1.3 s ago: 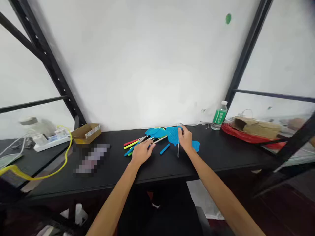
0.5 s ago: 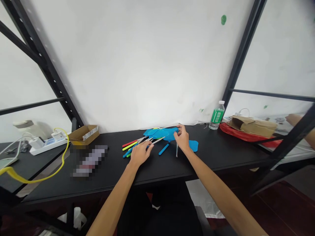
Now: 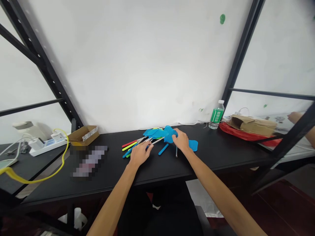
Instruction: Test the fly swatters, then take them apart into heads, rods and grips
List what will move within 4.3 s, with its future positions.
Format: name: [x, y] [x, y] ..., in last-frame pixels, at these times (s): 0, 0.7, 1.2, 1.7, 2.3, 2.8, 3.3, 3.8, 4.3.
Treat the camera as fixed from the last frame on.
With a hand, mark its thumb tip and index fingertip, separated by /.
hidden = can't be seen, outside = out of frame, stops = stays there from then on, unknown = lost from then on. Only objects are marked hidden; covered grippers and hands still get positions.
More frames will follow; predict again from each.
right hand: [175, 135]/[173, 130] [175, 132]/[173, 132] [175, 133]/[175, 135] [176, 129]/[177, 135] stops

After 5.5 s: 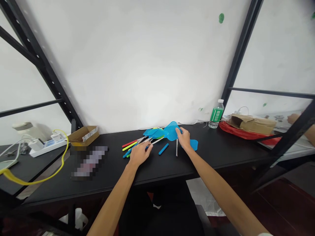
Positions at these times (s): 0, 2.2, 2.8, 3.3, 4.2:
blue fly swatter head: [171, 131] [177, 128] [175, 130] [175, 129] [170, 130]
fly swatter rod with grip: [151, 144] [138, 143] [139, 144] [139, 143] [150, 144]
left hand: [152, 146]/[151, 145] [139, 140]/[137, 151] [143, 141]/[138, 151] [142, 141]/[139, 149] [152, 145]/[152, 142]
right hand: [177, 128]/[180, 134] [185, 127]/[185, 134] [182, 127]/[184, 134] [179, 127]/[178, 129] [174, 129]/[173, 127]

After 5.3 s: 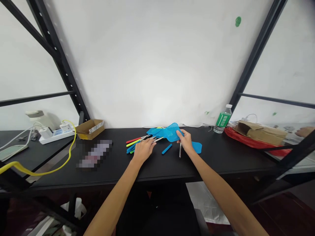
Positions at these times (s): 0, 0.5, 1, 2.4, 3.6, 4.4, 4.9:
blue fly swatter head: [172, 132] [167, 127] [160, 131] stops
fly swatter rod with grip: [153, 142] [148, 139] [142, 140] hidden hidden hidden hidden
blue swatter grip: [167, 149] [167, 149] [167, 149] [160, 145] [170, 141] [165, 140] [165, 140]
silver metal rod: [180, 150] [180, 150] [180, 150] [172, 146] [182, 135] [182, 131] [180, 130]
left hand: [155, 143]/[154, 140] [149, 140]/[149, 137] [146, 140]/[146, 139] [154, 145]/[154, 146] [169, 143]/[171, 141] [169, 139]/[168, 137] [170, 138]/[168, 138]
right hand: [177, 130]/[176, 131] [177, 132]/[176, 128] [177, 136]/[175, 136] [172, 141]/[174, 145] [172, 135]/[176, 137] [178, 128]/[180, 131] [177, 127]/[178, 129]

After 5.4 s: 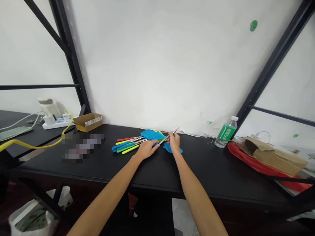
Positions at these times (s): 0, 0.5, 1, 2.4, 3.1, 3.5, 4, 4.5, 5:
silver metal rod: [169, 136] [168, 135] [168, 135] [166, 134] [165, 135] [166, 135] [165, 135] stops
right hand: [170, 132]/[168, 136] [168, 132]/[167, 136] [167, 132]/[166, 136] [166, 133]/[165, 136] [165, 133]/[165, 138] [165, 133]/[164, 138] [164, 134]/[163, 138] [161, 135]/[161, 141] [160, 135]/[160, 141]

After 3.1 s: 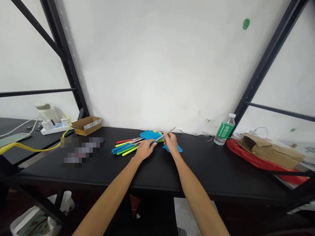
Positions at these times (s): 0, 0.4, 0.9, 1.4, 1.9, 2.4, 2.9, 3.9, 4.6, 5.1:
silver metal rod: [165, 135] [165, 135] [164, 135] [163, 135] [162, 136] [161, 136] [161, 136] [156, 136] stops
right hand: [164, 133]/[164, 138] [164, 133]/[164, 138] [163, 134]/[162, 138] [160, 135]/[161, 141] [159, 135]/[159, 141] [167, 131]/[165, 134] [166, 132]/[163, 134] [165, 140]/[173, 138] [161, 142]/[167, 142] [160, 148]/[168, 141]

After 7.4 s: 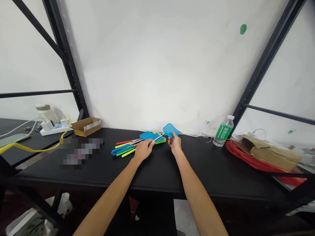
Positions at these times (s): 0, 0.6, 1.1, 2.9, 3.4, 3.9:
right hand: [173, 132]/[172, 136] [174, 130]/[172, 136] [172, 131]/[171, 137] [174, 132]/[171, 138] [171, 133]/[168, 139] [156, 141]/[156, 149]

